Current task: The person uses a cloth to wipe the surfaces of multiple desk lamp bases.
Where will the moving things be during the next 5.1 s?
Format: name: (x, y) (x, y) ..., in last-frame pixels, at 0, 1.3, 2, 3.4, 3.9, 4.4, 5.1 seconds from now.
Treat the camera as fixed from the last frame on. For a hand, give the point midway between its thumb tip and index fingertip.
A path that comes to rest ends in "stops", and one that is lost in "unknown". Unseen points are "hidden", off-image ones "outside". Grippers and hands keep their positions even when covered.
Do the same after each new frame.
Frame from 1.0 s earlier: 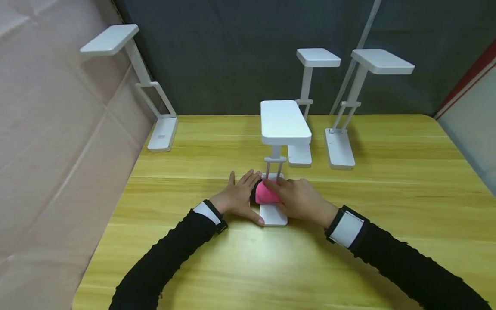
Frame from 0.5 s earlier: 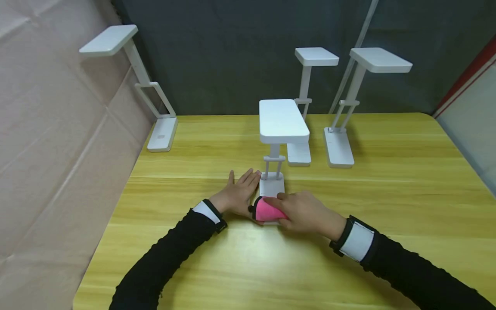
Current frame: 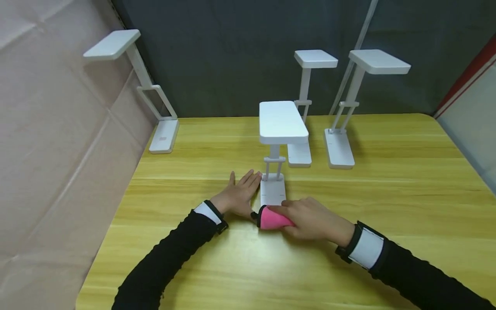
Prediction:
pink cloth with black trim: (273, 218) (296, 228) (303, 228) (300, 232) stops
small white desk lamp: (274, 159) hidden (260, 124) (260, 110) stops
white desk lamp with long head: (149, 87) (149, 87) (149, 87) (149, 87) (149, 87) (149, 90) (163, 102)
right hand: (278, 221) (295, 230) (304, 230) (300, 234) stops

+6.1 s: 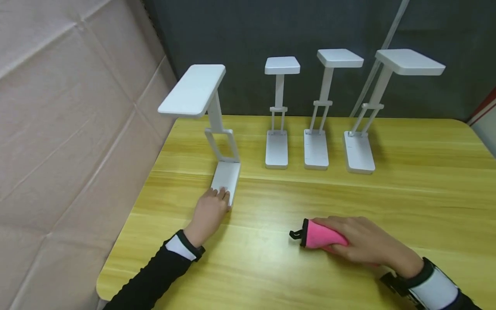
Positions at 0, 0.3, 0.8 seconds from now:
pink cloth with black trim: (320, 234) (325, 234) (332, 231)
white desk lamp with long head: (219, 131) (234, 142) (259, 147)
left hand: (231, 203) (246, 216) (269, 219)
right hand: (322, 236) (326, 236) (334, 233)

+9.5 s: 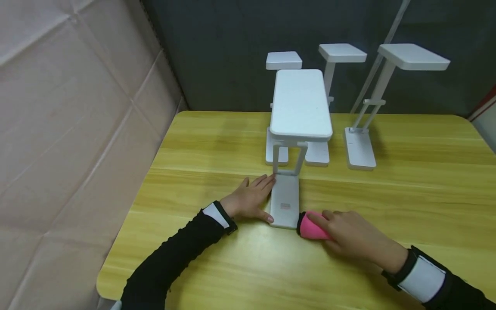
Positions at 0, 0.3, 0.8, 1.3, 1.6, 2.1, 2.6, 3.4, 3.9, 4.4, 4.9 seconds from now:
pink cloth with black trim: (313, 226) (323, 194) (310, 185) (312, 209) (313, 219) (309, 249) (278, 240) (308, 242) (284, 248) (283, 240) hidden
right hand: (321, 228) (329, 198) (317, 188) (321, 214) (320, 222) (311, 248) (282, 242) (314, 243) (289, 248) (288, 240) unknown

